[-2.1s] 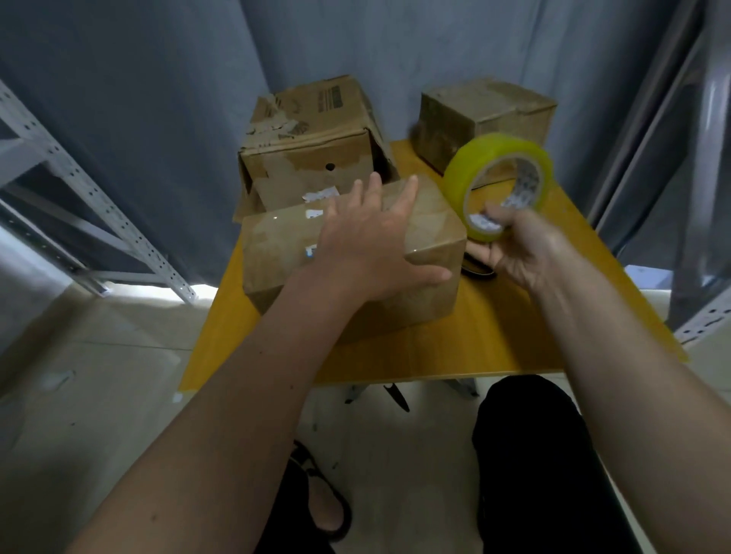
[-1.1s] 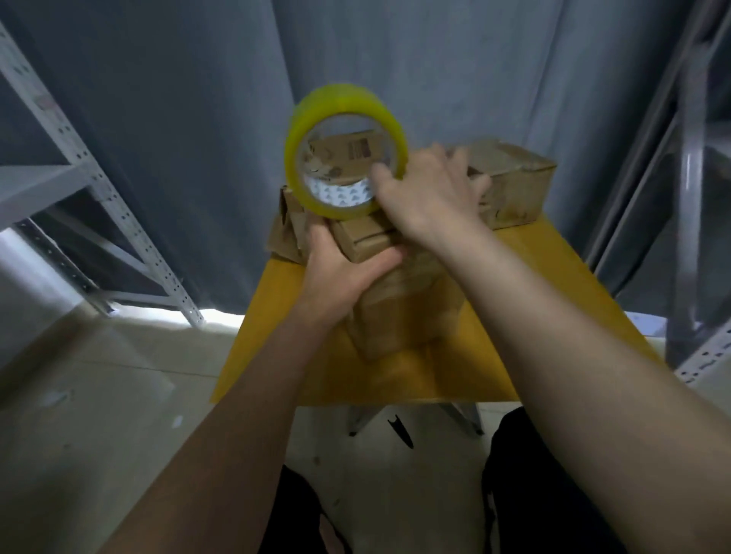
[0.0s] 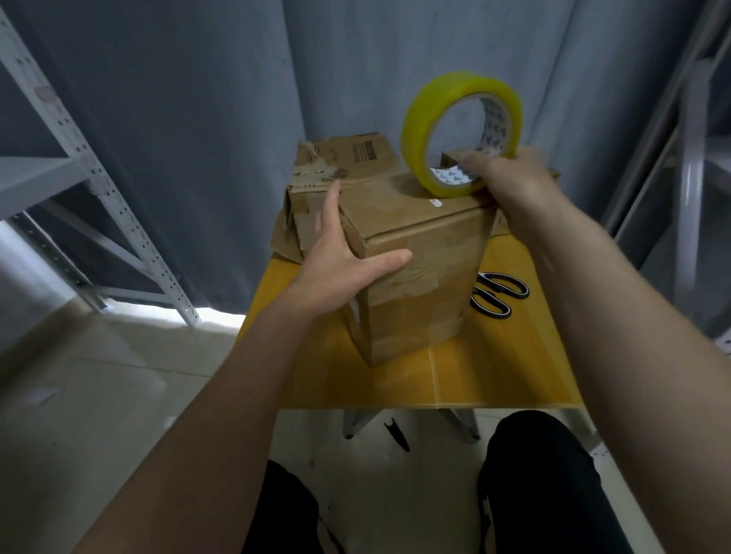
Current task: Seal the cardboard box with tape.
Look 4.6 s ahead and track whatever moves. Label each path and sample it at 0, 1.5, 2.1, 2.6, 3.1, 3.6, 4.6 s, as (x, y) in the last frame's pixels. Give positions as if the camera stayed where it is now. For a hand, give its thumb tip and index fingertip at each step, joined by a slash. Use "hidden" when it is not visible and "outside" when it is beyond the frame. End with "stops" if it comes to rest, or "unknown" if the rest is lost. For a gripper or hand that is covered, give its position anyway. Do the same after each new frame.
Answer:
long taped cardboard box: (413, 265) (418, 264) (414, 270) (429, 241) (410, 299) (420, 300) (426, 302)
yellow tape roll: (461, 134) (518, 169) (508, 219) (473, 121) (372, 209) (438, 201) (461, 203)
left hand: (414, 256)/(342, 177) (450, 254)/(389, 152) (495, 253)/(443, 164) (440, 219)/(381, 123) (393, 295)/(350, 226) (391, 303)/(333, 220) (441, 306)/(369, 205)
right hand: (457, 153)/(460, 157) (520, 168)/(503, 182) (480, 241)/(482, 243) (468, 140)/(473, 124) (381, 213)/(386, 206) (448, 185)/(448, 184) (477, 199)/(465, 196)

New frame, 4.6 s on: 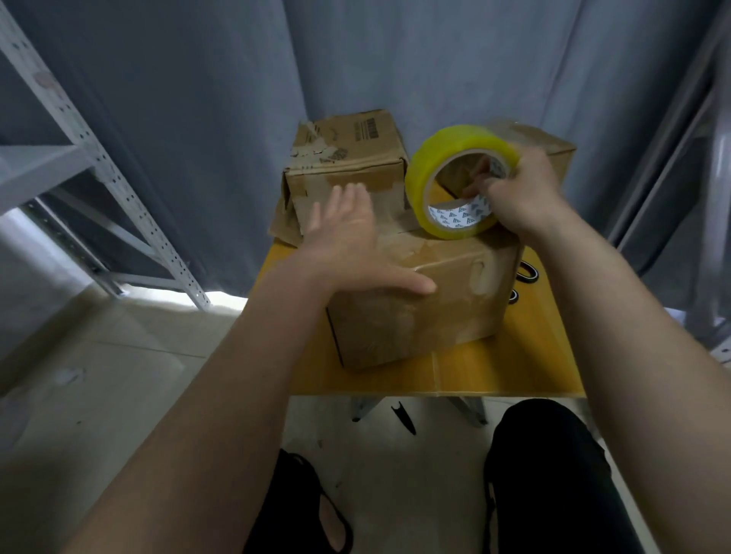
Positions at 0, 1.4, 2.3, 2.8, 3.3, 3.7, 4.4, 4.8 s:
long taped cardboard box: (423, 288) (420, 281) (386, 296) (383, 293) (395, 272) (451, 251) (450, 241) (419, 247)
yellow tape roll: (463, 182) (541, 177) (502, 186) (508, 232) (519, 174) (421, 120) (512, 100) (526, 110)
left hand: (437, 292)/(365, 186) (444, 293)/(387, 200) (503, 285)/(450, 195) (493, 278)/(445, 195) (492, 247)/(447, 129) (469, 221)/(408, 155) (454, 239)/(388, 127) (411, 239)/(354, 132)
right hand: (479, 176)/(466, 173) (532, 187)/(538, 188) (495, 197)/(496, 202) (485, 248)/(470, 253) (477, 199)/(455, 211) (445, 124)/(466, 134) (506, 101)/(513, 116) (537, 87)/(530, 96)

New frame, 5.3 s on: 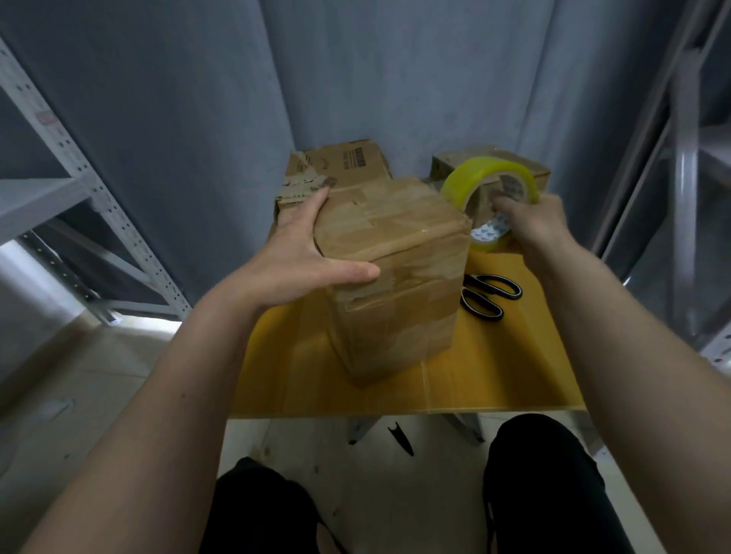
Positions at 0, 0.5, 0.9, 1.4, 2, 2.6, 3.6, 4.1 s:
long taped cardboard box: (394, 274) (391, 281) (405, 285) (400, 303) (403, 300) (397, 289) (404, 294) (404, 294)
yellow tape roll: (489, 201) (428, 172) (380, 152) (392, 243) (391, 242) (383, 219) (407, 216) (414, 218)
left hand: (386, 272)/(331, 187) (407, 259)/(376, 215) (427, 291)/(366, 186) (435, 298)/(384, 231) (434, 297)/(399, 230) (421, 277)/(396, 237) (439, 257)/(420, 236) (470, 256)/(413, 232)
right hand: (488, 198)/(494, 199) (461, 200)/(418, 221) (452, 164)/(418, 212) (400, 231)/(395, 226) (399, 221)/(389, 218) (428, 188)/(407, 192) (478, 300)/(484, 303) (446, 307)/(452, 297)

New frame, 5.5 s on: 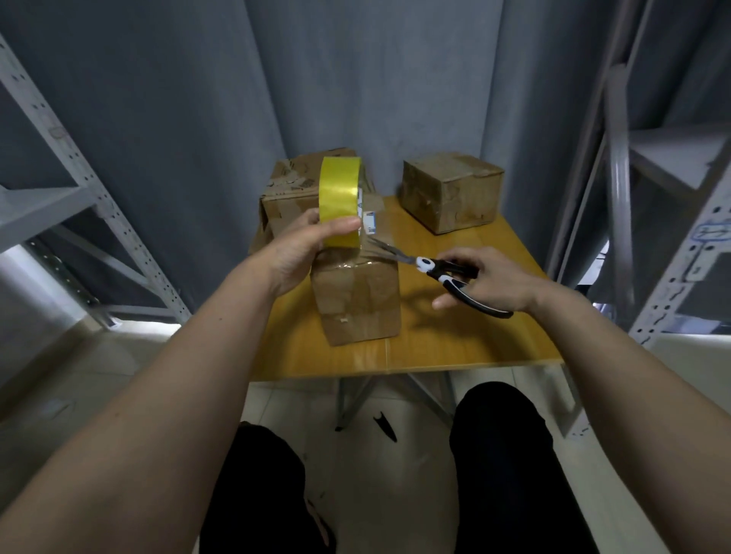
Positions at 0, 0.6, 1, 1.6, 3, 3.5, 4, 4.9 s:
yellow tape roll: (340, 201) (357, 199) (354, 198) (336, 178) (487, 221) (504, 229) (497, 233) (480, 255)
black and white scissors: (443, 273) (422, 259) (415, 253) (410, 242) (456, 294) stops
left hand: (375, 229)/(358, 211) (384, 228)/(366, 204) (377, 231)/(362, 204) (366, 208)/(356, 191) (519, 255)/(452, 221) (466, 263)/(477, 254) (462, 249)/(474, 249) (454, 264)/(456, 272)
right hand: (433, 303)/(426, 263) (415, 288)/(407, 251) (415, 285)/(406, 251) (404, 273)/(399, 238) (527, 163)/(461, 188) (513, 209)/(513, 207) (508, 219)/(510, 215) (504, 240)/(500, 231)

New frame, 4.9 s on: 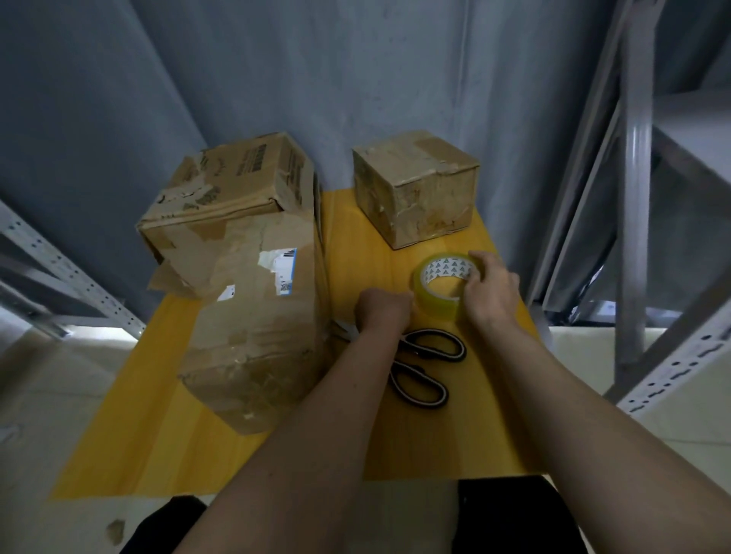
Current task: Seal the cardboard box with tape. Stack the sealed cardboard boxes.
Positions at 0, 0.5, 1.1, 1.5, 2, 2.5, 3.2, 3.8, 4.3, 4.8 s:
long taped cardboard box: (260, 324) (260, 324) (260, 324) (260, 324) (284, 300) (276, 228) (242, 56) (286, 81) (289, 76) (262, 72)
small sealed cardboard box: (415, 187) (415, 187) (415, 187) (415, 187) (415, 187) (415, 187) (411, 183) (402, 177) (400, 179) (407, 183)
left hand: (411, 299)/(414, 311) (405, 294)/(404, 308) (409, 218)/(382, 143) (185, 248)/(189, 267) (192, 278)/(232, 275) (193, 275)/(249, 274) (243, 102)/(252, 128) (281, 111)/(286, 131) (284, 109)/(285, 125) (254, 103)/(272, 127)
right hand: (478, 266)/(473, 250) (478, 265)/(474, 248) (405, 236)/(411, 225) (319, 262)/(358, 256) (331, 287)/(301, 289) (391, 241)/(343, 245) (413, 202)/(445, 185) (407, 179)/(442, 181) (403, 193)/(403, 154) (456, 192)/(441, 163)

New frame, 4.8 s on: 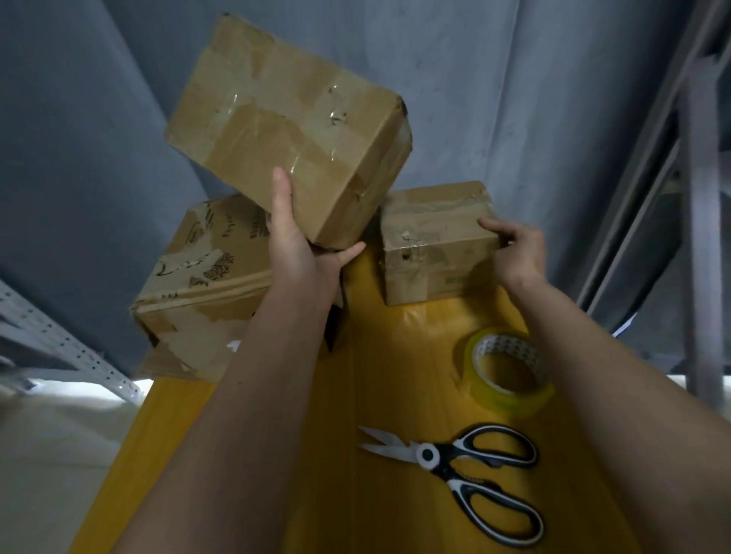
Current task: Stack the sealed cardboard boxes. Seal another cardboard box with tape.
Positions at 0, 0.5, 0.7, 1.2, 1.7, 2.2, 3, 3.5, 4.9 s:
long taped cardboard box: (292, 131) (316, 150) (328, 153) (414, 172) (424, 185) stops
small sealed cardboard box: (441, 241) (442, 243) (442, 243) (437, 261) stops
worn printed cardboard box: (228, 286) (228, 286) (228, 286) (228, 286) (228, 286) (228, 286) (205, 349) (213, 387) (220, 383)
left hand: (286, 170)/(298, 189) (298, 180)/(319, 192) (310, 181)/(331, 192) (381, 147)/(391, 172) (299, 177)/(313, 180) (81, 310)/(67, 319) (70, 398)/(124, 387) (114, 439)/(156, 442) (232, 387)/(265, 396)
right hand: (499, 254)/(481, 221) (418, 263)/(424, 222) (402, 266)/(408, 224) (498, 232)/(505, 213) (462, 254)/(487, 243) (325, 269)/(349, 267) (269, 319)/(281, 315) (275, 335)/(363, 307) (406, 410)/(415, 399)

